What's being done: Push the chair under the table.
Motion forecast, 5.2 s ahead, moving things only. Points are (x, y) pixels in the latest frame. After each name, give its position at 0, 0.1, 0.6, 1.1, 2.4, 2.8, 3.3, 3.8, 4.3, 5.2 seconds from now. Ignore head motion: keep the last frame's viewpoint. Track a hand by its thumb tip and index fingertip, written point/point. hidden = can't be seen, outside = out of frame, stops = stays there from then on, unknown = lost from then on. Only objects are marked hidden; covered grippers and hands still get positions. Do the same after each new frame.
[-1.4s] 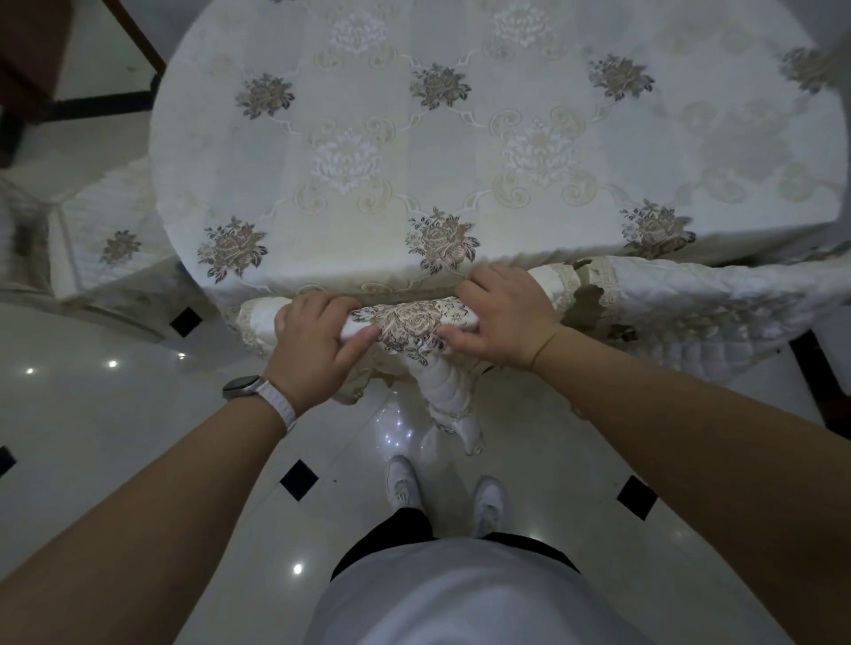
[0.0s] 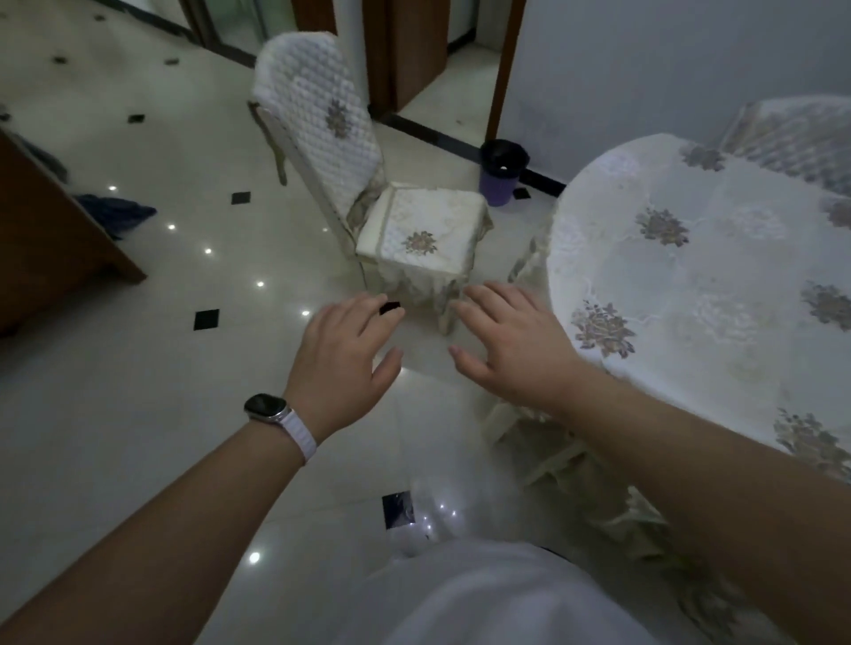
dining chair with white quilted floral cover: (372, 199) (372, 199) (372, 199) (372, 199) (372, 199) (372, 199) (372, 199) (372, 199) (382, 212) (382, 226)
left hand: (392, 346)/(392, 312) (357, 337)/(356, 304) (272, 259)/(264, 236) (271, 155)/(261, 143) (136, 43)/(138, 34) (174, 11)/(178, 6) outside outside (271, 19)/(290, 22) (291, 36)/(313, 53)
right hand: (455, 347)/(461, 305) (424, 333)/(428, 293) (325, 237)/(326, 214) (314, 136)/(314, 122) (182, 41)/(197, 38) (209, 15)/(223, 15) (249, 4)/(265, 7) (267, 27)/(286, 34) (266, 46)/(286, 56) (284, 44)/(293, 70)

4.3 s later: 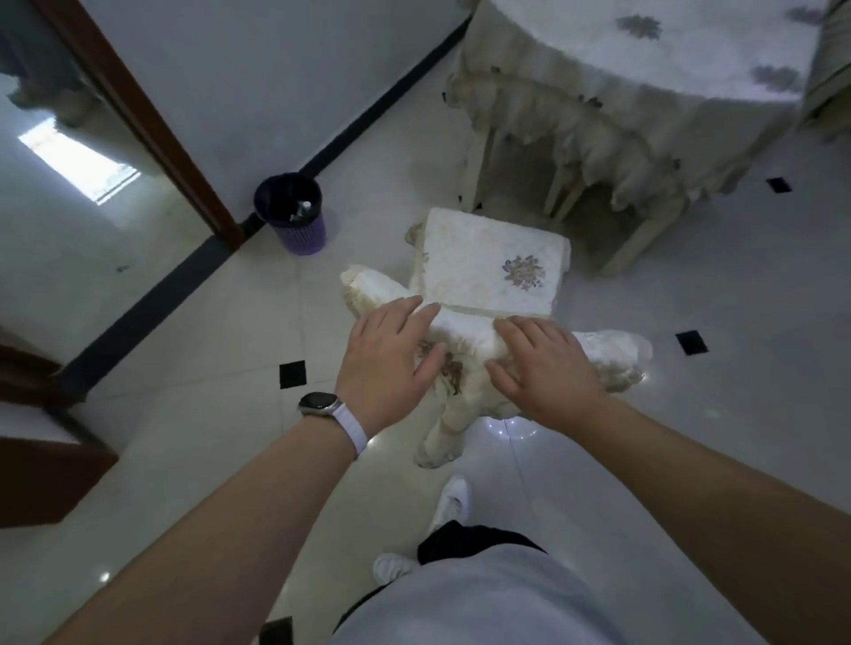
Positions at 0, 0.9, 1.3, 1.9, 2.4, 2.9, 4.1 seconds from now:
dining chair with white quilted floral cover: (472, 319) (482, 321) (477, 293) (489, 258) (520, 226) (534, 212) (543, 197)
left hand: (438, 346)/(430, 312) (473, 309)/(455, 292) (438, 249)/(430, 243) (471, 168)/(460, 170) (536, 112)/(520, 122) (550, 80)/(537, 91) (567, 49)/(564, 53)
right hand: (493, 364)/(502, 329) (510, 317)/(543, 311) (475, 263)/(510, 267) (502, 188)/(533, 200) (562, 135)/(586, 152) (575, 98)/(596, 121) (592, 76)/(602, 86)

